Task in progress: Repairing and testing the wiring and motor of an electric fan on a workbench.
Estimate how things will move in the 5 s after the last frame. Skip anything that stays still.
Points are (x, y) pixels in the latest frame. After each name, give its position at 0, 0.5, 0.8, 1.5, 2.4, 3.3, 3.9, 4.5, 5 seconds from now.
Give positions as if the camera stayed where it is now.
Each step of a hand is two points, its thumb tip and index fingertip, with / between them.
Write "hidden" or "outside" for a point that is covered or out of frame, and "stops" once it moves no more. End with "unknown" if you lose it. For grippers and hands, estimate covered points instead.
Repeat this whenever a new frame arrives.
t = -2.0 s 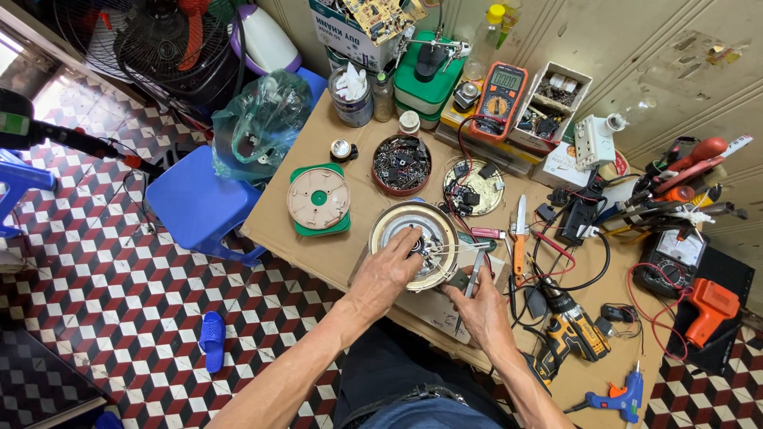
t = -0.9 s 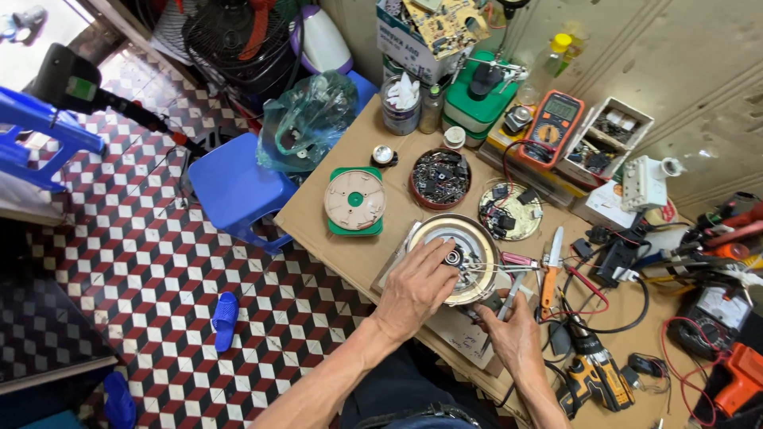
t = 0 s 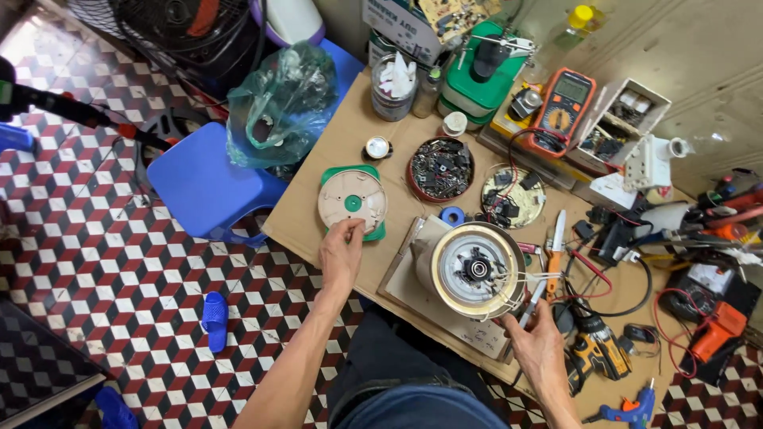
metal tweezers: (532, 305) (532, 312) (536, 313) (564, 315) (547, 307) (535, 304) (533, 301) (531, 296) (515, 298)
left hand: (360, 227)/(359, 222) (459, 275)/(462, 261) (460, 270)/(465, 258) (462, 270)/(464, 262) (459, 270)/(458, 261) (459, 269)/(460, 261) (460, 268)/(457, 259) (453, 269)/(460, 261) (460, 271)/(457, 261)
right hand: (507, 315)/(526, 302) (505, 319)/(525, 307) (508, 323)/(524, 308) (547, 311)/(544, 299) (521, 298)/(531, 291) (513, 298)/(522, 287) (511, 297)/(520, 284) (516, 297)/(520, 282) (514, 303)/(503, 286)

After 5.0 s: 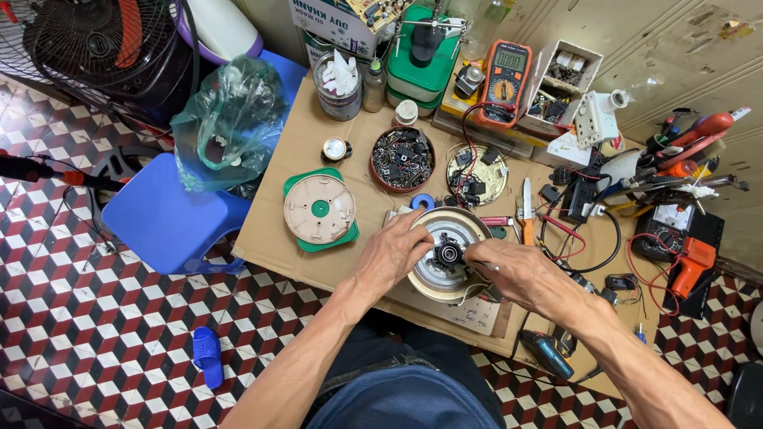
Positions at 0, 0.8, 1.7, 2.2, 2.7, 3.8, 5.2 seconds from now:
metal tweezers: (484, 265) (527, 300) (502, 278) (502, 273) (504, 270) (500, 269) (494, 276)
left hand: (430, 250)/(426, 241) (435, 251)/(438, 242) (434, 247)/(432, 238) (433, 247)/(429, 239) (428, 247)/(430, 236) (432, 247)/(427, 238) (462, 263)/(462, 248)
right hand: (484, 270)/(471, 255) (520, 313)/(519, 287) (487, 293)/(494, 268) (488, 290)/(494, 264) (492, 286)/(495, 262) (491, 286)/(494, 258) (488, 291)/(493, 263)

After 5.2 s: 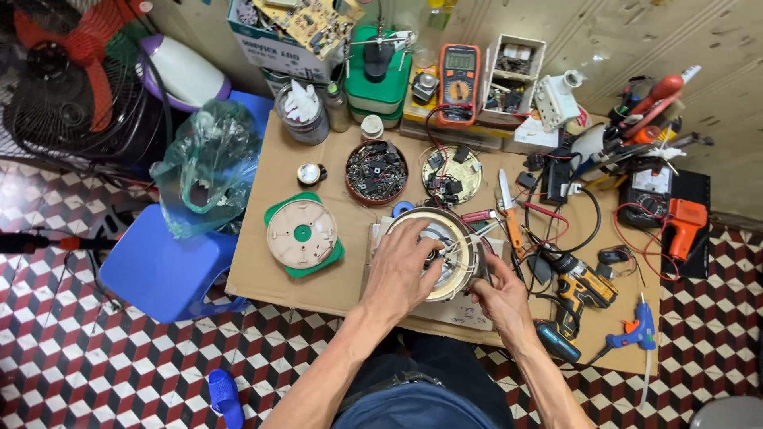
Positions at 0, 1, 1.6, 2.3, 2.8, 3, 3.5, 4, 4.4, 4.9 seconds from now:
upturned electric kettle with open base: (430, 254) (430, 263) (433, 247) (448, 249) (452, 255) stops
metal tweezers: (483, 268) (510, 245) stops
red and black needle-nose pliers: hidden hidden hidden (510, 303) (508, 297) (499, 301) (496, 299) (496, 297) (493, 297) (489, 295)
left hand: (437, 261)/(435, 247) (392, 255)/(386, 241) (398, 221)/(397, 211) (417, 221)/(414, 211) (422, 226)/(421, 214) (422, 227)/(421, 213) (421, 228)/(420, 215) (419, 231)/(416, 217) stops
right hand: (474, 284)/(476, 255) (521, 262)/(518, 242) (485, 298)/(488, 285) (506, 309)/(494, 325) (507, 302)/(501, 321) (498, 302)/(496, 324) (496, 297)/(493, 319) (496, 297)/(490, 315) (494, 295)/(488, 312) (489, 293)/(485, 309)

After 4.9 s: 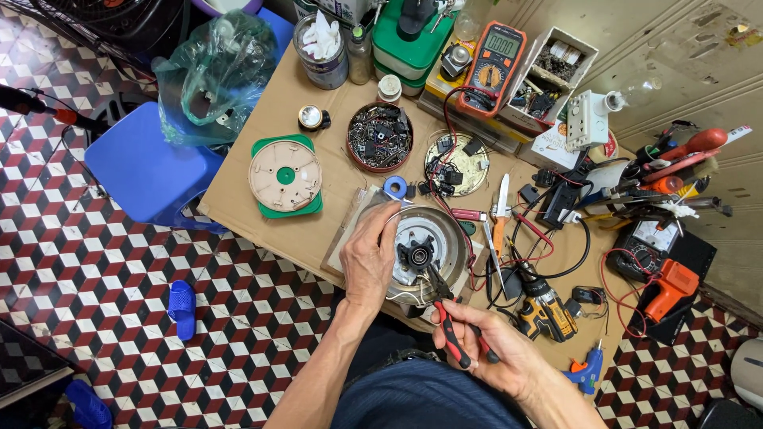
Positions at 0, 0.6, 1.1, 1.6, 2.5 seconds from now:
upturned electric kettle with open base: (422, 254) (418, 253) (409, 232) stops
metal tweezers: (492, 255) (492, 255) (492, 255) (492, 255) (525, 252)
red and black needle-nose pliers: (447, 306) (466, 285) (518, 281) (441, 294) (454, 302)
left hand: (393, 220)/(395, 204) (398, 216)/(400, 202) (397, 213)/(389, 182) (437, 260)/(426, 246) (405, 270)/(413, 245)
right hand: (452, 303)/(442, 318) (459, 292)/(480, 310) (524, 297)/(533, 293) (447, 289)/(456, 288) (511, 263)/(518, 259)

